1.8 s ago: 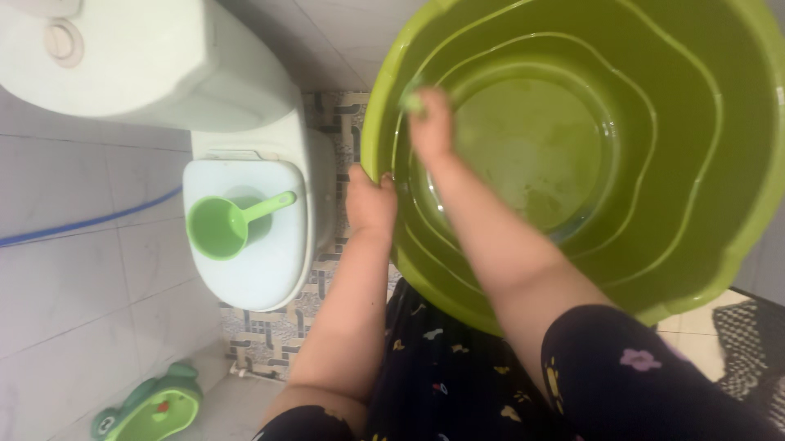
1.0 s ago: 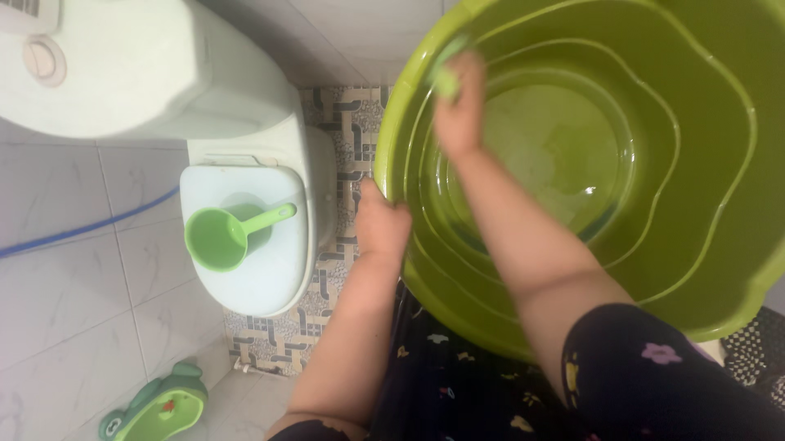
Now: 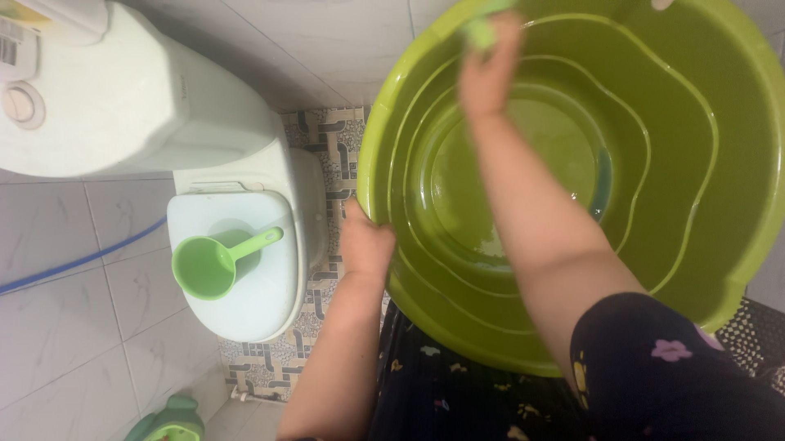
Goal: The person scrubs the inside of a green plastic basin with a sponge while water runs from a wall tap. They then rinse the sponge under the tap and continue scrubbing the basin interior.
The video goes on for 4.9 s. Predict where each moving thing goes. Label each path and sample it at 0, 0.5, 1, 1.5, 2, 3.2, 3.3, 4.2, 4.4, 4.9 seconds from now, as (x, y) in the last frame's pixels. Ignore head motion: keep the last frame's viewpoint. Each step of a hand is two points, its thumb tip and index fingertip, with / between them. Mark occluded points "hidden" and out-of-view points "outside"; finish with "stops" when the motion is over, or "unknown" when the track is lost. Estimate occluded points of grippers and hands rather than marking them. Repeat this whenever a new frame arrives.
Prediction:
large green plastic basin: (552, 174) (550, 178) (544, 176) (540, 176) (539, 180) (563, 220) (559, 219) (542, 210) (539, 216) (536, 197)
green sponge: (483, 27) (440, 36) (485, 9) (467, 18) (388, 202) (502, 358) (467, 337) (690, 236) (714, 198) (714, 170)
left hand: (383, 224)/(364, 206) (380, 225)/(362, 208) (378, 223)/(362, 208) (379, 224)/(361, 208) (369, 204)/(366, 205) (388, 206)/(375, 219) (391, 206)/(374, 217) (395, 224)/(375, 217) stops
right hand: (482, 41)/(491, 26) (465, 54)/(462, 21) (481, 34)/outside (460, 44)/(469, 14) (382, 206)/(384, 195) (500, 365)/(486, 359) (472, 352)/(462, 340) (650, 255)/(652, 248) (679, 242)/(679, 236) (680, 204)/(683, 196)

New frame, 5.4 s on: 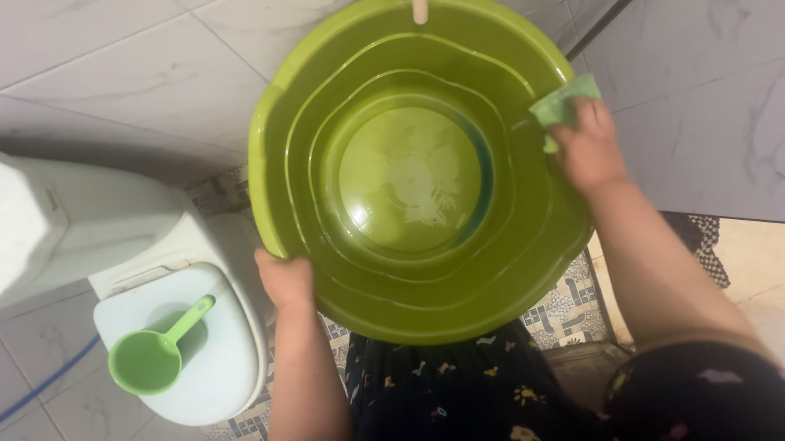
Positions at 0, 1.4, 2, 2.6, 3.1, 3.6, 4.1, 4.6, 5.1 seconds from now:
large green plastic basin: (417, 169) (420, 173) (422, 171) (422, 169) (424, 170) (436, 174) (440, 159) (438, 155) (445, 157)
green sponge: (563, 105) (526, 44) (551, 74) (482, 10) (517, 39) (559, 54) (571, 50) (571, 73) (343, 70)
left hand: (297, 252)/(278, 249) (302, 251)/(278, 246) (297, 187)/(233, 148) (286, 138)/(255, 122) (279, 135)/(257, 124) (284, 141)/(269, 123) (290, 140)/(273, 123) (300, 143)/(276, 121) (300, 146)/(277, 124)
right hand: (564, 151)/(551, 130) (539, 81)/(520, 63) (550, 109)/(541, 89) (502, 38)/(490, 28) (518, 83)/(513, 57) (534, 56)/(546, 53) (545, 45)/(558, 37) (555, 74)/(563, 63) (362, 81)/(349, 58)

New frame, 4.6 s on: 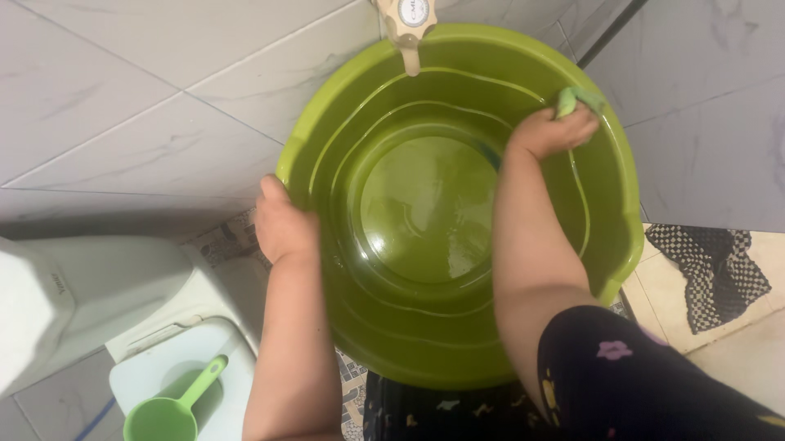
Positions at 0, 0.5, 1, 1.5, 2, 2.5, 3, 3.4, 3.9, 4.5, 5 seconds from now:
large green plastic basin: (449, 207) (456, 208) (459, 206) (458, 206) (456, 203) (456, 203) (455, 205) (453, 207) (461, 214) (458, 231) (454, 220)
green sponge: (577, 102) (343, 126) (318, 191) (357, 147) (427, 94) (406, 112) (382, 138) (352, 244) (369, 302) (402, 321) (376, 166)
right hand: (559, 103)/(568, 93) (363, 133)/(349, 115) (331, 201)/(320, 186) (359, 158)/(365, 138) (413, 106)/(421, 93) (395, 124)/(401, 112) (370, 152)/(378, 137) (343, 244)/(335, 225) (371, 306)/(358, 297) (415, 333)/(403, 325) (369, 176)/(374, 160)

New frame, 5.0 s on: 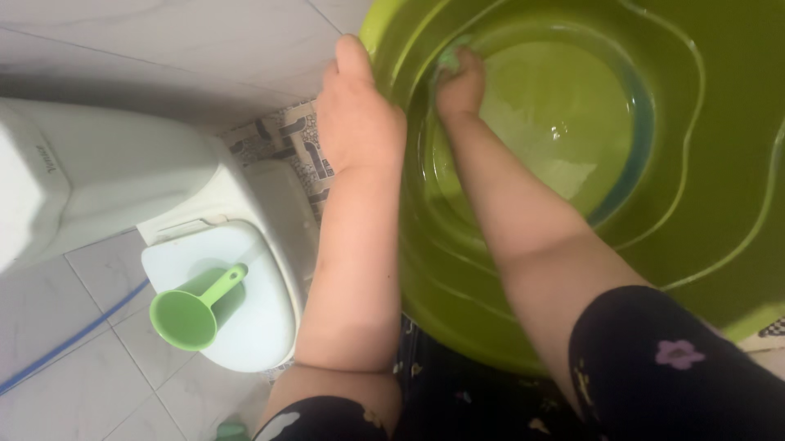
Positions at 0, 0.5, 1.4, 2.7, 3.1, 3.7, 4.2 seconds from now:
large green plastic basin: (570, 141) (582, 140) (609, 130) (581, 137) (578, 132) (586, 104) (593, 109)
green sponge: (449, 60) (427, 103) (582, 0) outside outside (425, 80) (531, 2)
left hand: (374, 103)/(354, 63) (378, 100)/(356, 63) (377, 110)/(358, 73) (367, 111)/(353, 67) (374, 121)/(356, 74) (383, 114)/(353, 72) (392, 122)/(367, 77)
right hand: (437, 72)/(447, 52) (432, 109)/(417, 110) outside (543, 5)/outside (543, 9)/outside (420, 88)/(427, 70) (507, 20)/outside

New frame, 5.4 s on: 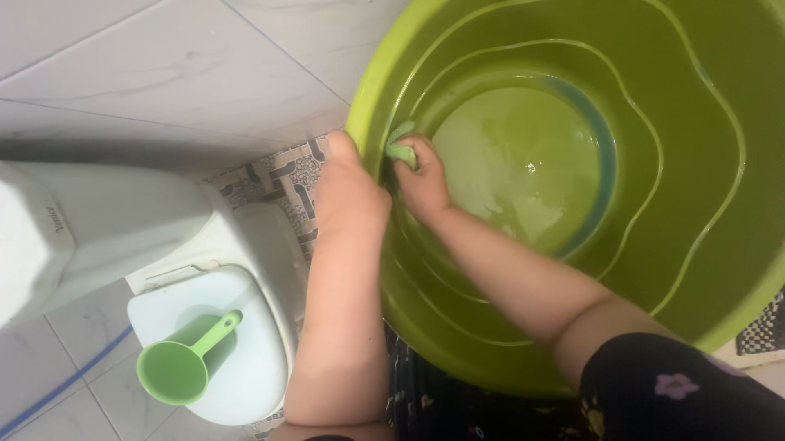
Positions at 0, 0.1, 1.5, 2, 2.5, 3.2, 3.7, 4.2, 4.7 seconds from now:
large green plastic basin: (549, 169) (549, 170) (541, 165) (553, 174) (555, 176) (559, 171) (538, 166) (533, 150) (534, 153)
green sponge: (401, 146) (413, 124) (472, 60) (401, 152) (493, 58) (457, 60) (419, 87) (469, 18) (465, 11)
left hand: (376, 187)/(348, 151) (374, 191)/(348, 152) (383, 231)/(345, 211) (379, 189)/(320, 140) (365, 189)/(335, 120) (367, 190)/(325, 128) (350, 212)/(305, 153) (351, 221)/(298, 169) (359, 228)/(302, 171)
right hand: (399, 155)/(399, 141) (411, 128)/(412, 110) (465, 77)/(471, 57) (406, 177)/(395, 153) (479, 75)/(475, 58) (460, 64)/(463, 49) (422, 79)/(434, 66) (451, 40)/(461, 18) (470, 37)/(479, 11)

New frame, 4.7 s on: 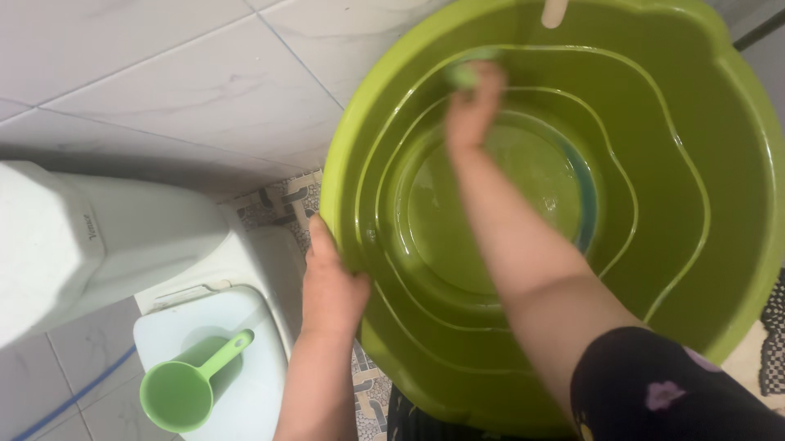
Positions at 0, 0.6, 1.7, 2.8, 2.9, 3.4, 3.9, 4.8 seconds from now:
large green plastic basin: (530, 208) (525, 206) (523, 203) (513, 202) (512, 200) (511, 196) (521, 203) (510, 204)
green sponge: (467, 70) (476, 88) (574, 91) (516, 50) (557, 50) (603, 75) (582, 94) (623, 162)
left hand: (359, 270)/(308, 213) (360, 270)/(307, 215) (360, 278)/(304, 227) (339, 157)/(310, 101) (342, 162)/(313, 105) (349, 164)/(314, 108) (358, 166)/(315, 116) (337, 177)/(308, 129)
right hand: (471, 92)/(481, 71) (487, 99)/(486, 83) (552, 101)/(563, 77) (513, 57)/(532, 42) (534, 61)/(550, 46) (578, 79)/(593, 65) (565, 105)/(576, 88) (593, 184)/(600, 174)

